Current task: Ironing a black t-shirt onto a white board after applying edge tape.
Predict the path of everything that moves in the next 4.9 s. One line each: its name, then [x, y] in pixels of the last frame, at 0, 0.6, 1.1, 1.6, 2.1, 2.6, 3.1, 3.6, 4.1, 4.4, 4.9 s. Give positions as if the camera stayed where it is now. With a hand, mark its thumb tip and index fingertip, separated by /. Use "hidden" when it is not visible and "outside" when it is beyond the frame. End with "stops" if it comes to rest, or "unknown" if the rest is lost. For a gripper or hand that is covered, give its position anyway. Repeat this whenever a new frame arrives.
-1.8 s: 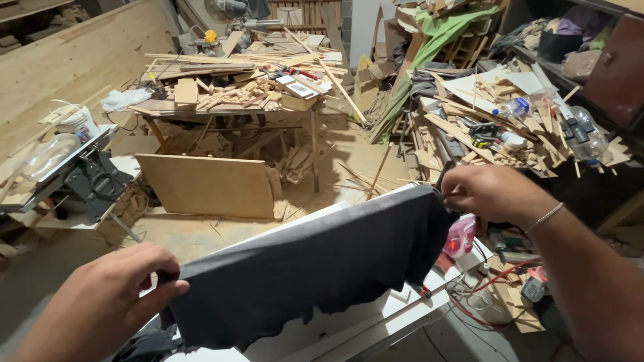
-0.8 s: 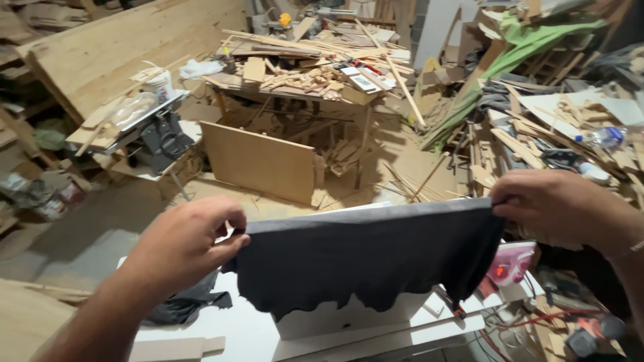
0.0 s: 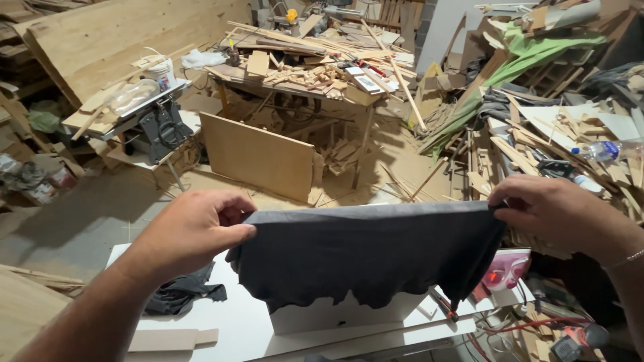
black t-shirt cloth: [367, 251] [368, 252] [351, 247] [352, 242] [401, 245] [413, 240] [423, 238] [402, 255] [396, 262] [389, 268] [401, 267]
pink clothes iron: [505, 270] [505, 270] [505, 270] [505, 270] [505, 270] [505, 270] [511, 259] [607, 234] [558, 202] [531, 192] [503, 194]
left hand: [253, 232]/[254, 224] [253, 228]/[253, 222] [251, 220]/[251, 218] [254, 222]/[252, 200] [434, 215]/[408, 181] [388, 218]/[370, 202] [394, 220]/[373, 205] [415, 213]/[395, 206] [410, 219]/[403, 205] [409, 217]/[401, 206] [378, 219]/[361, 209]
right hand: [500, 215]/[492, 208] [499, 215]/[493, 209] [374, 253]/[389, 199] [455, 217]/[471, 188] [466, 226]/[476, 188] [546, 276]/[551, 275] [508, 265]/[518, 270] [611, 233]/[631, 231] [523, 168]/[558, 171] [497, 160]/[536, 163] [478, 151]/[515, 154]

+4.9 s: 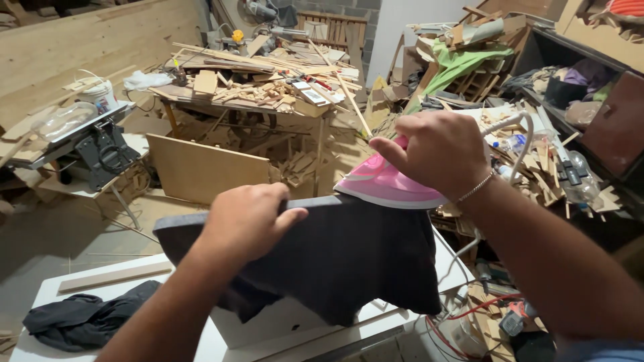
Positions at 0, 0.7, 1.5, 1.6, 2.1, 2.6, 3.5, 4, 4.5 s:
black t-shirt cloth: [322, 256] [301, 268] [294, 268] [296, 267] [296, 264] [297, 265] stops
pink clothes iron: [401, 181] [376, 185] [398, 182] [400, 181] [398, 181] [399, 182] stops
left hand: [297, 214]/[283, 208] [271, 231]/[249, 216] [273, 235]/[249, 215] [274, 235]/[249, 215] [275, 236]/[249, 216] stops
right hand: [375, 146]/[408, 146] [348, 148]/[382, 153] [374, 147]/[408, 148] [376, 146]/[413, 149] [377, 144]/[414, 147] [381, 145]/[417, 149] stops

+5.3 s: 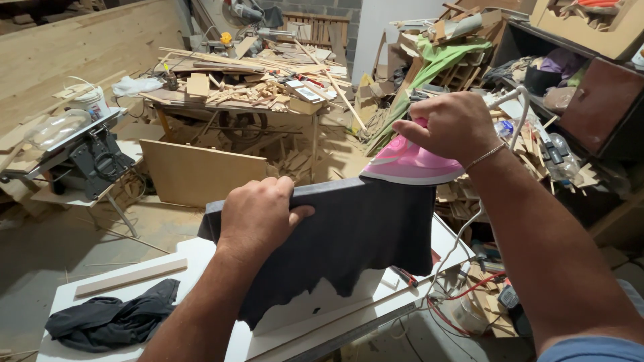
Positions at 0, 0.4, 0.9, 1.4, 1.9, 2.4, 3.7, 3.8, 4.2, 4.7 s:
pink clothes iron: [416, 161] [416, 162] [416, 161] [416, 161] [417, 162] [417, 161] [390, 166] [377, 167] [362, 167] [362, 165]
left hand: [308, 216]/[284, 199] [308, 217]/[283, 200] [308, 217]/[284, 200] [308, 218]/[284, 200] [308, 217]/[284, 200] [308, 217]/[284, 200] [305, 218]/[282, 201] [304, 219]/[280, 202] [305, 216]/[280, 199] [281, 197]/[266, 193]
right hand: [398, 125]/[431, 128] [398, 126]/[432, 129] [399, 125]/[433, 129] [398, 125]/[433, 128] [399, 125]/[433, 129] [399, 125]/[432, 129] [369, 125]/[398, 135] [355, 126]/[386, 137] [339, 130]/[373, 134] [337, 126]/[369, 131]

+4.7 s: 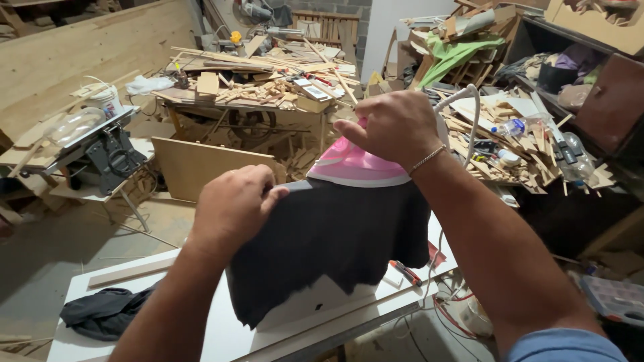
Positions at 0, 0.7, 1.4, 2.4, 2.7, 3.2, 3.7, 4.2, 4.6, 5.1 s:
black t-shirt cloth: [322, 239] [317, 242] [310, 245] [313, 240] [309, 242] [303, 252] [300, 249] stops
pink clothes iron: [363, 163] [364, 164] [318, 177] [370, 169] [305, 181] [236, 193] stops
left hand: [283, 194]/[269, 190] [239, 214]/[228, 197] [251, 217]/[236, 223] stops
right hand: [339, 124]/[371, 129] [341, 126]/[370, 130] [287, 142]/[323, 146] [347, 131]/[379, 141] [274, 141]/[311, 150] [191, 153]/[244, 151] stops

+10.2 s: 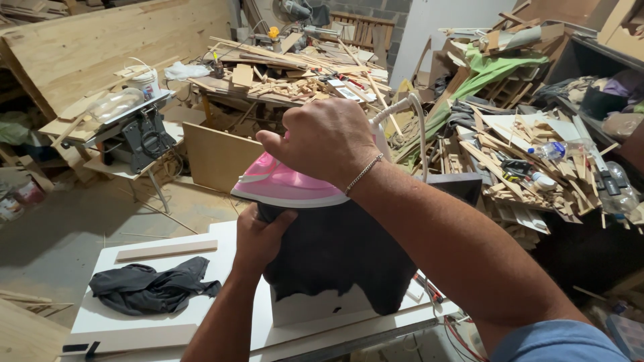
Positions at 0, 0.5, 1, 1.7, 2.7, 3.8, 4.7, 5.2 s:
black t-shirt cloth: [339, 247] [337, 245] [341, 247] [340, 247] [340, 247] [338, 245] [353, 233] [346, 236]
pink clothes iron: [295, 181] [295, 182] [295, 183] [295, 184] [294, 184] [295, 183] [377, 168] [324, 171]
left hand: [292, 212]/[279, 217] [292, 213]/[280, 217] [292, 213]/[279, 219] [292, 212]/[279, 218] [290, 214]/[280, 219] [291, 213]/[280, 219] [297, 205]/[280, 210] [291, 209]/[284, 202]
right hand: [261, 139]/[301, 144] [259, 140]/[301, 144] [259, 141]/[301, 144] [259, 141]/[301, 145] [258, 142]/[301, 145] [259, 141]/[302, 146] [352, 129]/[386, 139] [292, 128]/[333, 140]

